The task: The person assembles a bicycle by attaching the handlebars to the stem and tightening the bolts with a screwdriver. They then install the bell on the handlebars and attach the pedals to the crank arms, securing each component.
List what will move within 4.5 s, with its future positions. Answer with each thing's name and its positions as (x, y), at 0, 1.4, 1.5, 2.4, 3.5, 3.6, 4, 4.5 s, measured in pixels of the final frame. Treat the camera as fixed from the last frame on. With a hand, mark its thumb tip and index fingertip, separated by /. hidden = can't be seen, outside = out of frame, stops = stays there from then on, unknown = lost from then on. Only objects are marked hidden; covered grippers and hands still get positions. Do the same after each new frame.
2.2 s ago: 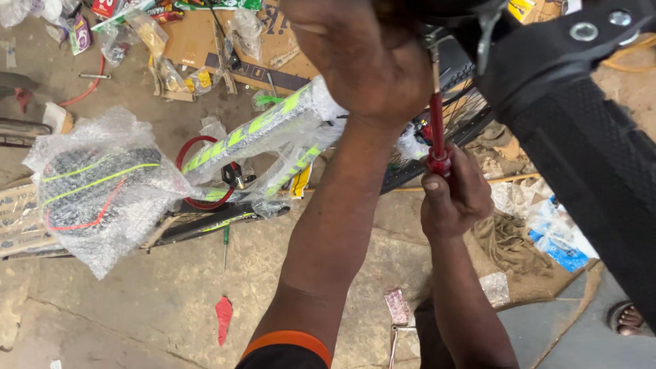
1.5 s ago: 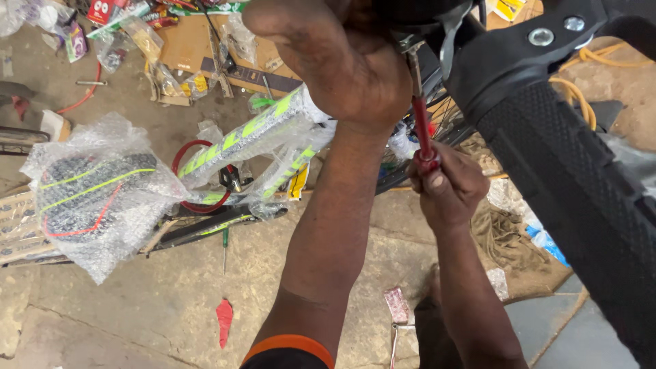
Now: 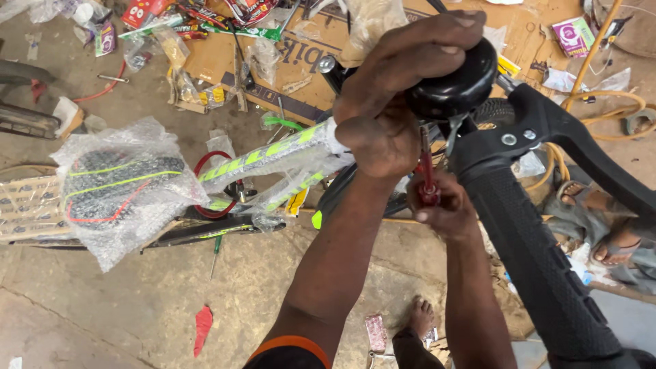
red-handled screwdriver: (426, 172) (426, 179) (426, 179) (426, 172) (442, 286) (478, 327) (639, 362) outside
left hand: (342, 139)/(450, 65) (344, 138)/(452, 70) (350, 137)/(457, 71) (360, 125)/(447, 69) (387, 130)/(403, 127) (392, 141)/(435, 140) (401, 132)/(471, 125) (473, 188)/(477, 49)
right hand: (419, 217)/(411, 193) (418, 196)/(407, 196) (417, 209)/(420, 188) (422, 185)/(419, 170) (456, 248)/(438, 259) (492, 291)/(474, 305) (650, 327)/(623, 341) outside

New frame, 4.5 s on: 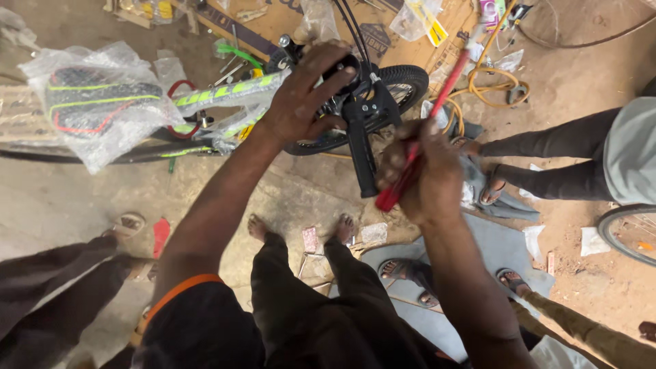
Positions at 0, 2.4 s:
red-handled screwdriver: (425, 128) (305, 273)
left hand: (347, 131)/(350, 72) (259, 273)/(242, 273)
right hand: (437, 123)/(405, 134) (328, 291)/(335, 284)

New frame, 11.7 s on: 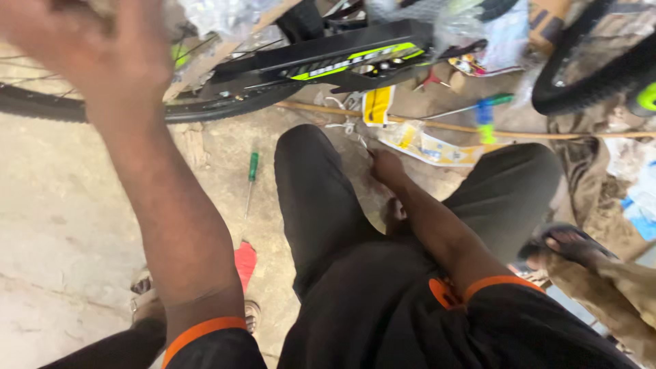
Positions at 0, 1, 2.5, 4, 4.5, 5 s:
red-handled screwdriver: hidden (471, 132) (524, 9) (522, 49) (431, 124) hidden
right hand: (371, 165)/(367, 155) (490, 173)/(489, 134) (596, 28)/outside (558, 76)/(549, 47) (403, 137)/(400, 130) (293, 149)/(291, 134)

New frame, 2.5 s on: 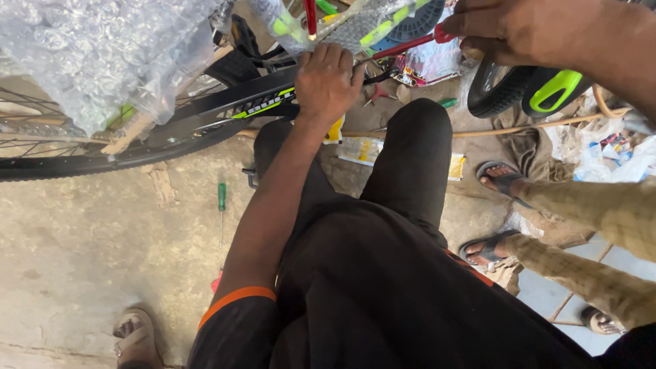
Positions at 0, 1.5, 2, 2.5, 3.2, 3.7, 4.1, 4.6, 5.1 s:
red-handled screwdriver: (415, 43) (428, 72) (383, 136) hidden hidden hidden hidden hidden hidden
black bicycle pedal: (250, 176) (250, 176) hidden hidden (307, 177) (427, 143) (425, 110) (414, 107) (418, 105)
right hand: (474, 54)/(454, 33) (461, 92)/(450, 68) (359, 151)/(357, 145) (257, 177)/(254, 162) (320, 167)/(326, 159) (403, 138)/(419, 110) (406, 112)/(425, 89) (404, 110)/(423, 88) (407, 107)/(420, 89)

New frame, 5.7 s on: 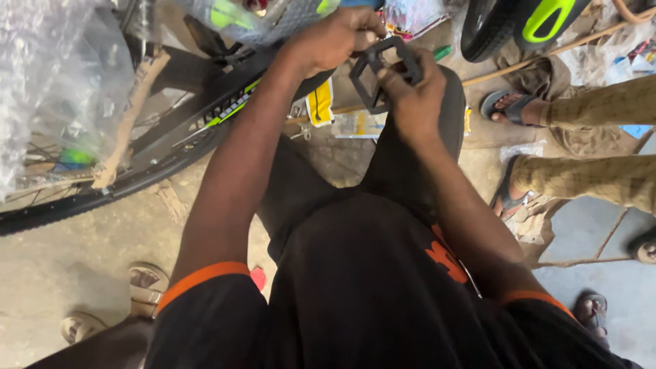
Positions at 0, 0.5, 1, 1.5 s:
left hand: (377, 33)/(380, 33) (380, 36)/(379, 34) (380, 36)/(377, 36) (368, 52)/(371, 51)
right hand: (386, 71)/(396, 56) (387, 70)/(392, 62) (383, 78)/(393, 49) (424, 59)/(410, 60)

